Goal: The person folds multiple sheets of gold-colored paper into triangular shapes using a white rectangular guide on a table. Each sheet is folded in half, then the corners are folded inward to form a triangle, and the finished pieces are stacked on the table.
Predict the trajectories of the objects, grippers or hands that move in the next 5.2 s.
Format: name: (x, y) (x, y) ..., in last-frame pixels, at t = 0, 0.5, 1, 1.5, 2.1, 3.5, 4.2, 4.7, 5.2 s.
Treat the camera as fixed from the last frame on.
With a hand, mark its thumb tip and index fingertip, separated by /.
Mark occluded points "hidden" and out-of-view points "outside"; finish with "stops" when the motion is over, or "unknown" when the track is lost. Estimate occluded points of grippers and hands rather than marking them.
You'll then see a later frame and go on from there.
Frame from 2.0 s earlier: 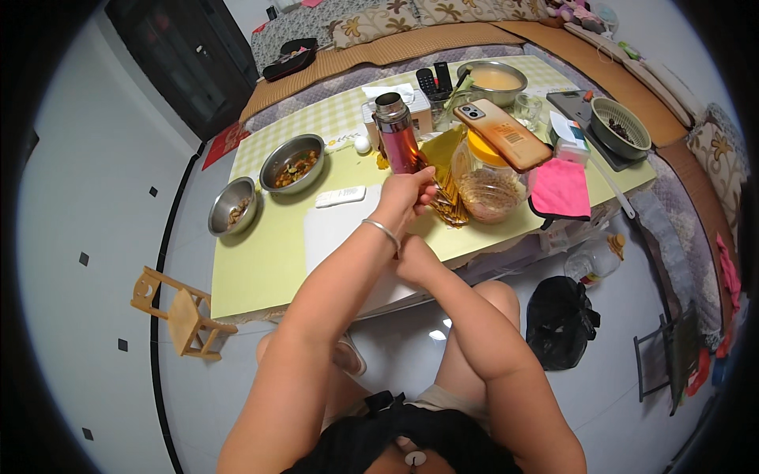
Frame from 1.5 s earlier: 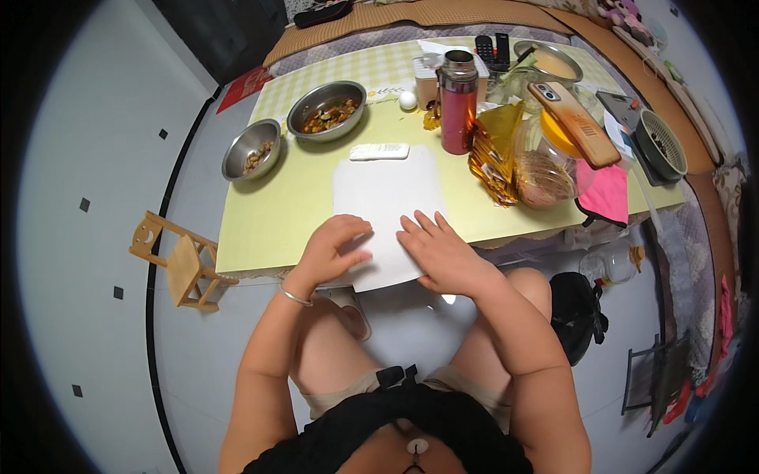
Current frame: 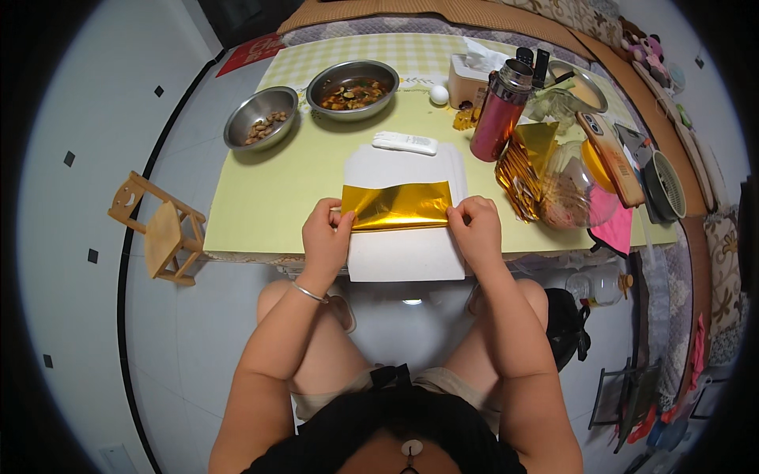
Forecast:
gold foil paper sheet: (398, 206) (398, 205) (403, 205) (406, 205) (403, 207) (404, 225) (408, 232) (418, 232) (394, 232)
left hand: (350, 215)/(342, 206) (352, 211)/(341, 196) (356, 209)/(350, 197) (374, 214)/(384, 199) (379, 269)/(353, 211) (357, 221)/(350, 226) (363, 231)/(348, 233) (383, 237)/(408, 227) (368, 250)/(369, 212)
right hand: (450, 211)/(457, 218) (448, 207)/(458, 214) (452, 209)/(462, 216) (451, 210)/(461, 210) (432, 256)/(454, 210) (452, 214)/(454, 223) (453, 229)/(463, 237) (445, 230)/(453, 211) (417, 275)/(423, 227)

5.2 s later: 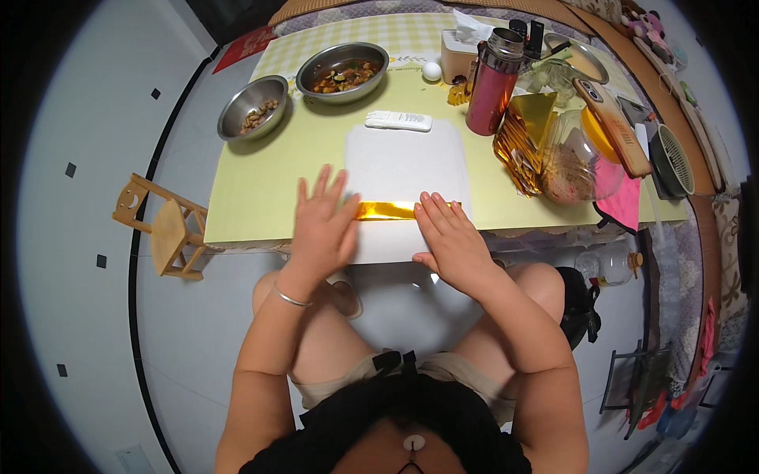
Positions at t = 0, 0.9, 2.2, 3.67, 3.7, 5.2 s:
gold foil paper sheet: (391, 211) (353, 206) (408, 166) (417, 176) (417, 176) (406, 173)
gold foil paper sheet: (391, 237) (391, 237) (414, 192) stops
left hand: (365, 231)/(364, 192) (403, 218)/(409, 208) (375, 191)/(370, 190) (397, 236)/(380, 175) (395, 233)/(379, 173) (408, 211)/(403, 206)
right hand: (417, 254)/(421, 206) (445, 222)/(440, 194) (443, 183)/(453, 183) (446, 223)/(455, 181) (450, 221)/(455, 182) (457, 214)/(451, 198)

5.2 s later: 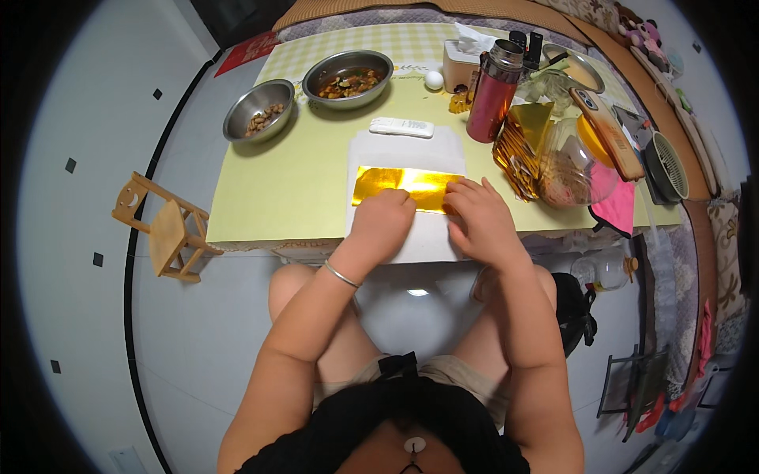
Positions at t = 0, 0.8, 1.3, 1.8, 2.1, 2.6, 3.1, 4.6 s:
gold foil paper sheet: (408, 178) (410, 177) (413, 178) (409, 178) (411, 180) (406, 176) (410, 179) (409, 202)
gold foil paper sheet: (417, 192) (414, 192) (418, 195) (416, 192) (418, 193) (413, 188) (411, 193) (402, 212)
left hand: (410, 215)/(404, 210) (420, 228)/(419, 205) (418, 232)/(417, 213) (419, 210)/(410, 212) (418, 209)/(408, 213) (418, 209)/(410, 213) (393, 219)/(394, 197) (374, 210)/(365, 210)
right hand: (457, 218)/(452, 202) (449, 242)/(449, 215) (461, 223)/(459, 211) (452, 203)/(459, 204) (451, 204)/(463, 207) (432, 221)/(439, 187) (414, 264)/(413, 209) (412, 224)/(423, 225)

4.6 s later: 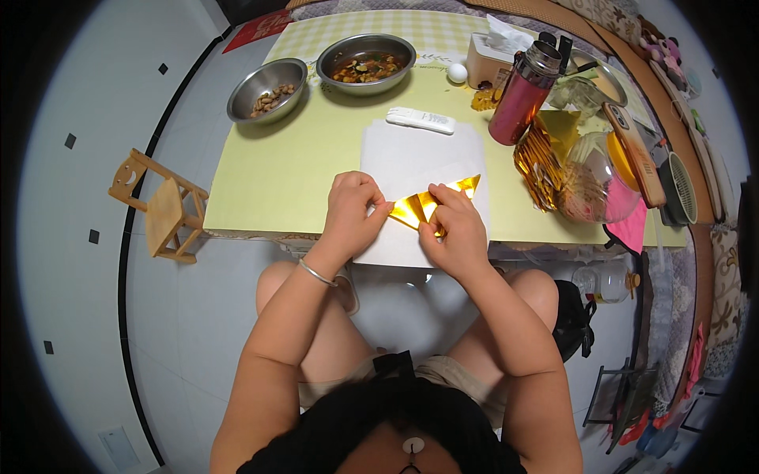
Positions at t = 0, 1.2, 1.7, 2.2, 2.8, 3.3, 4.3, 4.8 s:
gold foil paper sheet: (425, 201) (421, 201) (426, 200) (434, 198) (436, 198) (420, 190) (420, 186) (415, 175)
gold foil paper sheet: (415, 211) (419, 211) (430, 213) (438, 213) (439, 212) (422, 176) (423, 173) (415, 165)
left hand: (386, 206)/(377, 205) (402, 236)/(406, 210) (404, 203)/(396, 176) (413, 232)/(419, 198) (408, 250)/(418, 208) (372, 192)/(370, 185) (368, 186)/(368, 175) (361, 186)/(359, 189)
right hand: (426, 224)/(437, 226) (423, 226)/(418, 197) (457, 187)/(447, 155) (448, 216)/(444, 187) (448, 235)/(461, 179) (464, 198)/(467, 185) (472, 192)/(466, 185) (473, 182)/(458, 178)

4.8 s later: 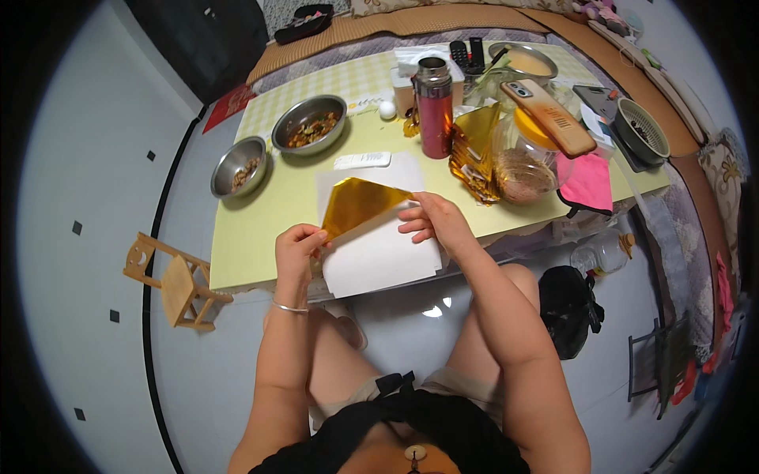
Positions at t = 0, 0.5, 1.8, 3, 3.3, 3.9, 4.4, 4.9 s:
gold foil paper sheet: (365, 210) (445, 135) hidden hidden hidden hidden hidden hidden
gold foil paper sheet: (359, 201) (440, 135) (476, 125) stops
gold foil paper sheet: (379, 241) (379, 241) (357, 233) (344, 215) stops
left hand: (324, 230)/(323, 233) (413, 160)/(418, 158) (363, 305)/(359, 247) (336, 228)/(323, 218) (386, 273)/(366, 225) (387, 273)/(361, 227) (395, 278)/(373, 228) (352, 266)/(321, 230)
right hand: (415, 200)/(405, 201) (400, 223)/(394, 213) (415, 280)/(397, 240) (414, 215)/(430, 220) (412, 216)/(427, 220) (411, 215)/(426, 217) (407, 213)/(416, 195) (406, 245)/(415, 209)

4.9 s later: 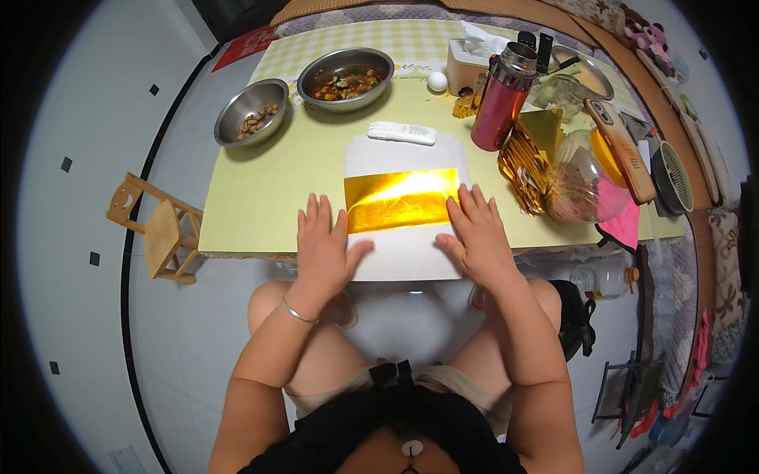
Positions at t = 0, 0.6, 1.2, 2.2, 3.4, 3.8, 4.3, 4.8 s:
gold foil paper sheet: (403, 200) (398, 207) (400, 215) (403, 228) (400, 229) (392, 228) (414, 192) (414, 192)
gold foil paper sheet: (404, 252) (404, 252) (404, 252) (404, 252) (404, 252) (436, 223) (416, 233) (412, 225)
left hand: (369, 248)/(342, 201) (356, 205)/(351, 191) (350, 205)/(349, 210) (358, 223)/(363, 210) (384, 249)/(362, 216) (373, 228)/(389, 218) (404, 280)/(403, 253) (375, 225)/(368, 224)
right hand: (437, 237)/(453, 199) (444, 192)/(449, 176) (456, 197)/(456, 204) (452, 225)/(464, 231) (452, 242)/(447, 231) (465, 228)/(467, 180) (440, 252)/(439, 248) (451, 219)/(455, 216)

